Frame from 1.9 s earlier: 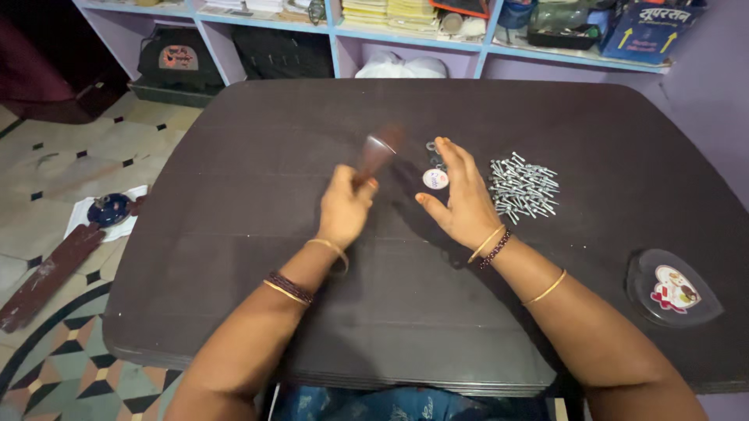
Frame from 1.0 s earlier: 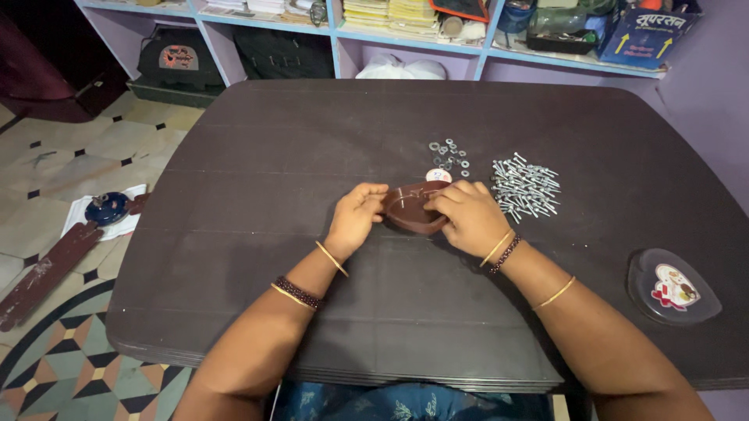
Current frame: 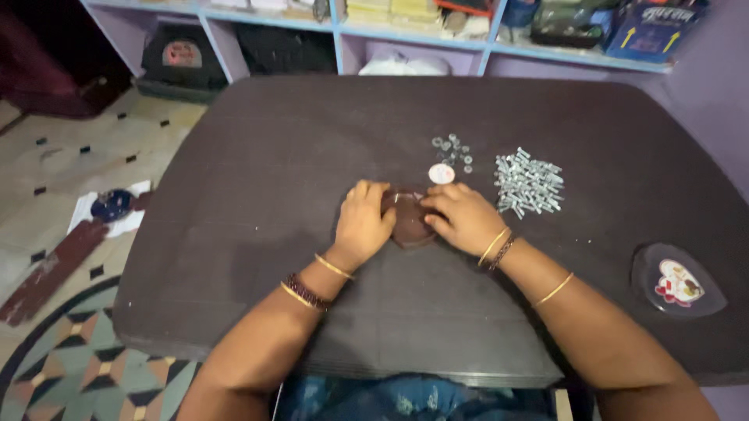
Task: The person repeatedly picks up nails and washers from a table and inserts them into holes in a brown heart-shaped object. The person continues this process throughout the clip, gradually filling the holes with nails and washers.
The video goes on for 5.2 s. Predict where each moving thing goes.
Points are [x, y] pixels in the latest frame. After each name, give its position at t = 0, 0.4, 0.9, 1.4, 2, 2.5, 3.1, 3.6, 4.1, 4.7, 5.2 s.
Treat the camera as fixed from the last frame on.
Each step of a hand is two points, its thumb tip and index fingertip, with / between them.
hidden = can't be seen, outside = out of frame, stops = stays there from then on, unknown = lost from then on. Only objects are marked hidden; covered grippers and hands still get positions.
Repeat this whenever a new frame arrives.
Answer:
small metal washer: hidden hidden hidden hidden hidden hidden hidden [424, 178] [415, 183] [416, 182] [425, 207]
left hand: [390, 211]/[386, 186] [389, 211]/[387, 196] [382, 192]/[374, 173] [386, 172]/[389, 180] [395, 180]/[394, 178] [402, 191]/[396, 194] [409, 189]/[402, 192] [410, 185]/[412, 174] [413, 182]/[411, 188] [414, 181]/[412, 189] [402, 188]/[407, 187]
right hand: [428, 221]/[424, 204] [448, 206]/[440, 193] [520, 147]/[518, 145] [450, 178]/[443, 170] [456, 183]/[447, 178] [455, 186]/[449, 182] [453, 186]/[455, 182] [428, 179]/[426, 169] [418, 194]/[419, 180] [417, 194]/[419, 177] [429, 215]/[429, 205]

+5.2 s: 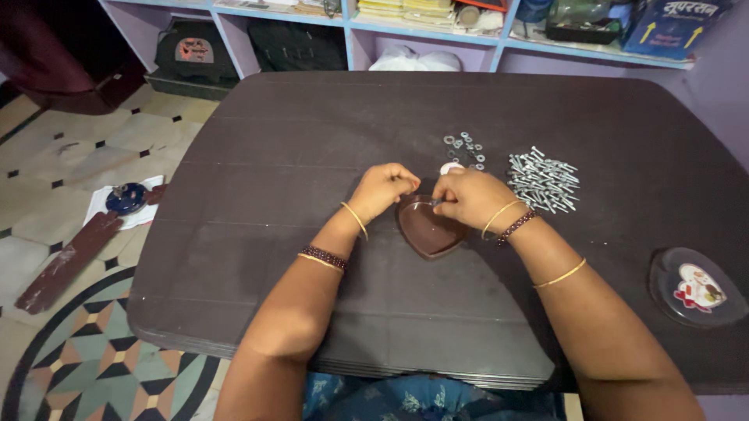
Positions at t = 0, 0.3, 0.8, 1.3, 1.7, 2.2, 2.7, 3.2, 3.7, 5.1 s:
small metal washer: [434, 202] [415, 211] [412, 209] stops
left hand: [411, 183]/[416, 182] [410, 194]/[418, 188] [409, 195]/[417, 192] [407, 182]/[409, 180] [405, 165]/[410, 160] [413, 173]/[417, 168] [414, 172]/[416, 170] [415, 173]/[417, 171] [419, 170]/[420, 159] [415, 157]/[421, 157]
right hand: [439, 211]/[439, 200] [422, 216]/[415, 206] [432, 215]/[424, 213] [468, 170]/[462, 165] [473, 173]/[467, 160] [471, 183]/[468, 178] [470, 179]/[469, 176] [473, 179]/[477, 178] [462, 165]/[466, 162] [450, 151]/[447, 156]

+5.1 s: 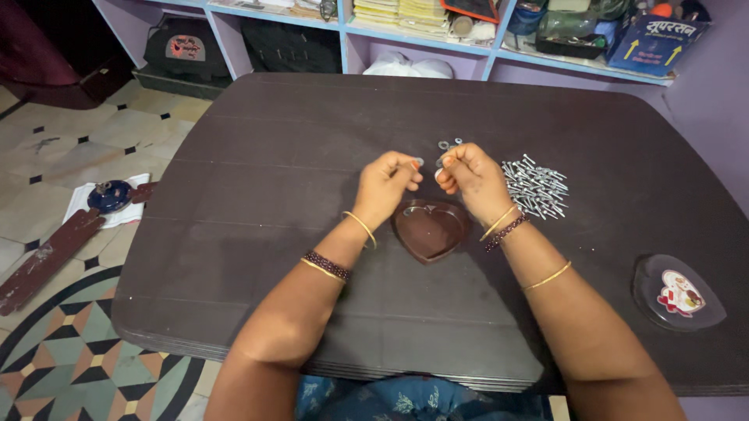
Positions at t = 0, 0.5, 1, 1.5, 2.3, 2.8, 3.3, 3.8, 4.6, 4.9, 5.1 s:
small dark metal washer: [440, 163] [417, 203] [416, 210] [414, 211] hidden hidden hidden hidden hidden hidden hidden
small metal washer: [419, 161] [408, 171] [411, 177] [413, 176] [429, 177] [424, 183] [433, 178] [407, 221] [406, 214] [419, 212] [419, 212]
left hand: [412, 162]/[418, 163] [406, 171]/[406, 178] [410, 176]/[409, 183] [414, 174]/[410, 182] [425, 178]/[421, 185] [419, 179]/[421, 189] [424, 183]/[422, 184] [408, 204]/[412, 202] [408, 203]/[409, 204] [408, 192]/[411, 192] [402, 181]/[408, 173]
right hand: [447, 157]/[444, 163] [422, 206]/[425, 202] [431, 209]/[423, 208] [430, 209]/[423, 206] [434, 180]/[436, 175] [429, 189]/[428, 179] [434, 186]/[439, 181] [414, 220]/[414, 217] [409, 210]/[422, 208] [475, 169]/[473, 163] [478, 175]/[471, 163]

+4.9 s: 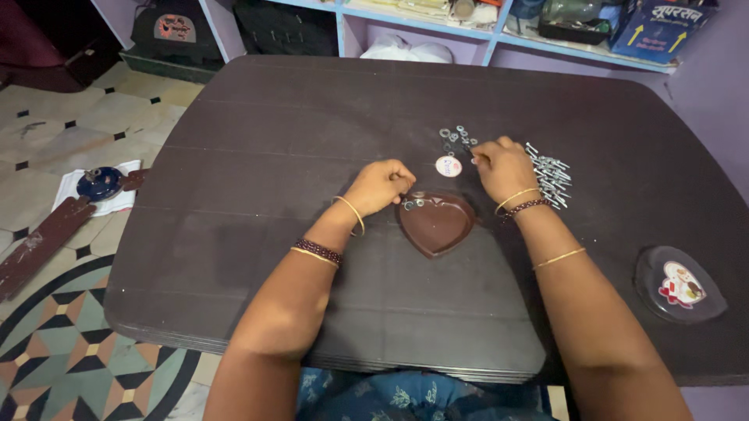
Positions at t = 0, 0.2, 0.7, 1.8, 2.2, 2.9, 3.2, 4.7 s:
small metal washer: [474, 160] hidden hidden hidden [461, 175] [432, 164] [426, 166] [416, 193]
left hand: [409, 181]/[412, 180] [402, 170]/[409, 161] [407, 175]/[411, 170] [412, 173]/[416, 171] [411, 171]/[414, 169] [426, 164]/[431, 163] [421, 165]/[423, 166] [408, 194]/[415, 185]
right hand: [477, 157]/[475, 151] [480, 163]/[473, 151] [472, 167]/[468, 153] [460, 175]/[458, 172] [465, 172]/[458, 167] [436, 163]/[440, 157] [432, 170]/[430, 158] [431, 197]/[442, 188]

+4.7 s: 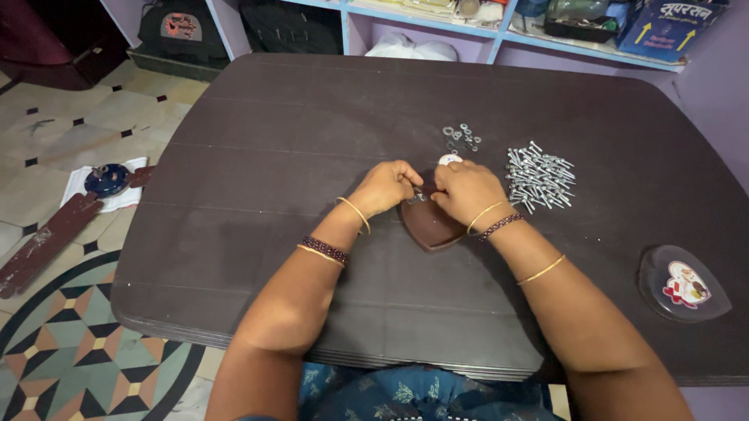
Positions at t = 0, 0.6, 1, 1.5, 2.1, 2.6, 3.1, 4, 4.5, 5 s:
shiny silver washer: hidden [470, 180] [469, 181] [468, 187] hidden hidden [456, 170] [436, 168] [429, 203] [415, 205]
left hand: [410, 193]/[417, 184] [418, 180]/[413, 183] [421, 171]/[418, 175] [420, 172]/[418, 175] [422, 179]/[421, 182] [423, 180]/[421, 183] [424, 163]/[424, 153] [427, 165]/[431, 168] [407, 186]/[413, 182] [416, 191]/[422, 186]
right hand: [433, 196]/[444, 187] [472, 175]/[472, 169] [472, 184]/[474, 181] [469, 190]/[474, 181] [470, 190]/[472, 189] [469, 190]/[475, 186] [457, 173]/[462, 167] [438, 176]/[446, 167] [434, 210]/[437, 203] [461, 167]/[463, 163]

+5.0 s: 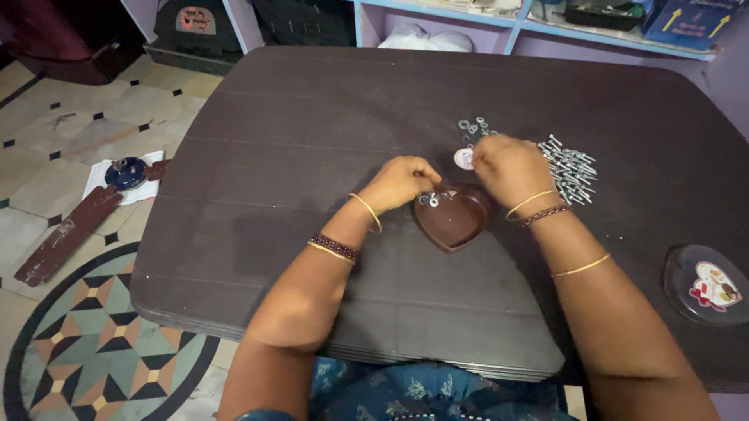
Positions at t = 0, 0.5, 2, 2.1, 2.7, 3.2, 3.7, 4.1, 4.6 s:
shiny silver washer: hidden [478, 169] [444, 170] [444, 172] [452, 192] [434, 195] stops
left hand: [430, 186]/[436, 181] [424, 188]/[433, 181] [436, 164]/[436, 171] [438, 165]/[437, 172] [420, 174]/[426, 175] stops
right hand: [477, 161]/[479, 157] [480, 172]/[476, 164] [443, 179]/[446, 165] [445, 178]/[447, 168] [456, 200]/[458, 190] [439, 193]/[438, 190] [443, 197]/[440, 193] [443, 196]/[439, 192] [456, 178]/[451, 172]

